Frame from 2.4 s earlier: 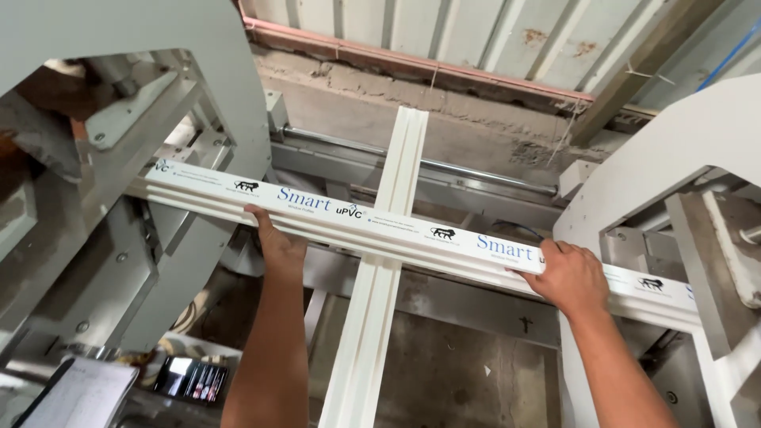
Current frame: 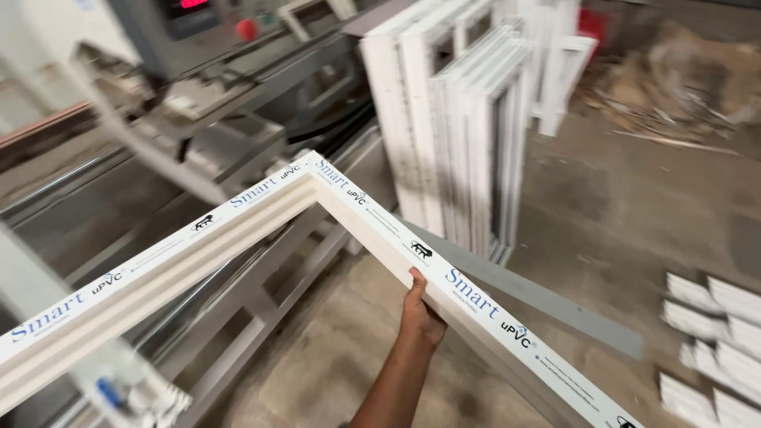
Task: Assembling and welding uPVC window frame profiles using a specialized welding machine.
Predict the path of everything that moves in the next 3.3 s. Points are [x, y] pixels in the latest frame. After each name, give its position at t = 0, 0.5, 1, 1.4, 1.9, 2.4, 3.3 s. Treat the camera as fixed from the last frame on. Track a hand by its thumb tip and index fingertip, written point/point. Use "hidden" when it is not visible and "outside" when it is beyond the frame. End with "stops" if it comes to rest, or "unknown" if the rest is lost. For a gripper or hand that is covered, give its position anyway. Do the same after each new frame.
U-shaped welded white uPVC frame: [499, 333] [520, 343] [471, 415] outside outside outside outside
left hand: [410, 269]/[440, 267] [463, 249]/[490, 265] [468, 269]/[473, 291] [430, 300]/[433, 325] [413, 316]/[423, 343] [437, 334]/[456, 360] [415, 340]/[415, 354]

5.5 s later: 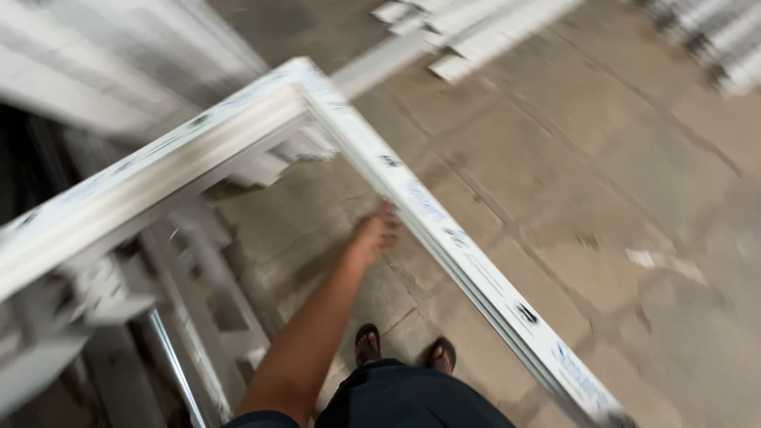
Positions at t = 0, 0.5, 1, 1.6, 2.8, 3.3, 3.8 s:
left hand: [378, 194]/[391, 213] [223, 393]/[237, 394] outside outside outside outside outside

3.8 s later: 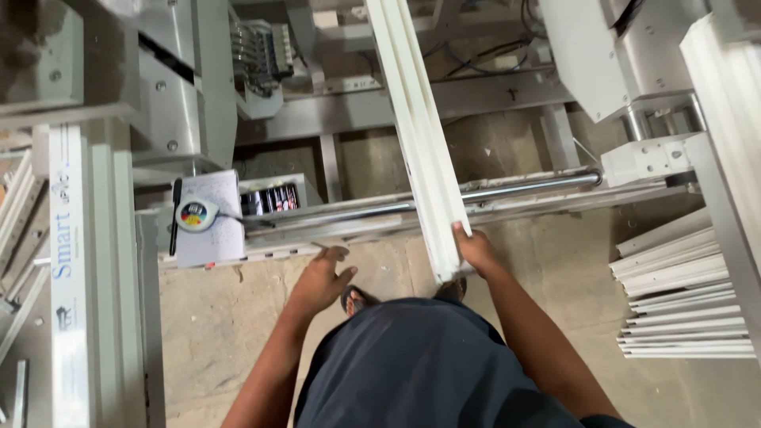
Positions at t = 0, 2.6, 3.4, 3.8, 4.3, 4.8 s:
straight white uPVC profile: [408, 95] [390, 130] [384, 54] [358, 20] [357, 5] [347, 6]
left hand: [353, 270]/[345, 252] [354, 112]/[383, 108] [349, 26]/[369, 16] outside/[329, 4] outside outside
right hand: [457, 224]/[459, 238] [586, 223]/[598, 204] [592, 49]/[612, 16] outside outside outside

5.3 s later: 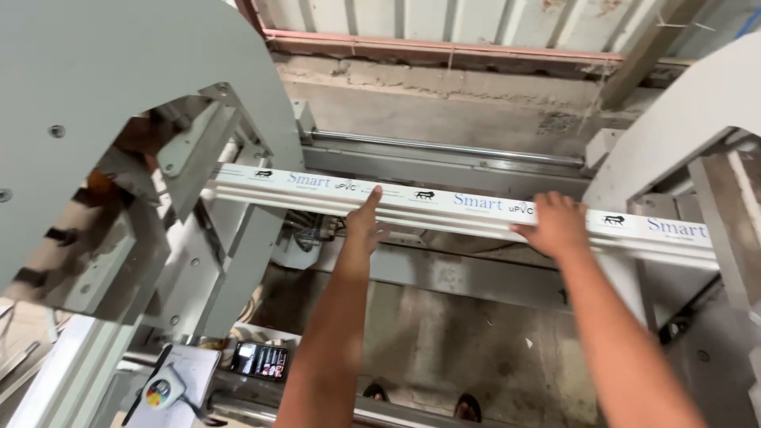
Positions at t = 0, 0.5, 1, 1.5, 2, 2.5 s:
straight white uPVC profile: [458, 210] [407, 233] [410, 236] [451, 240] [434, 228] [442, 209]
left hand: [374, 192]/[372, 207] [364, 243]/[366, 222] [352, 244]/[357, 243] [358, 249]/[358, 246] [348, 217]/[348, 220] [357, 183]/[355, 202]
right hand: [513, 232]/[539, 206] [520, 273]/[528, 248] [655, 292]/[685, 278] [494, 286]/[542, 251] [531, 248]/[536, 212] [554, 217]/[551, 201]

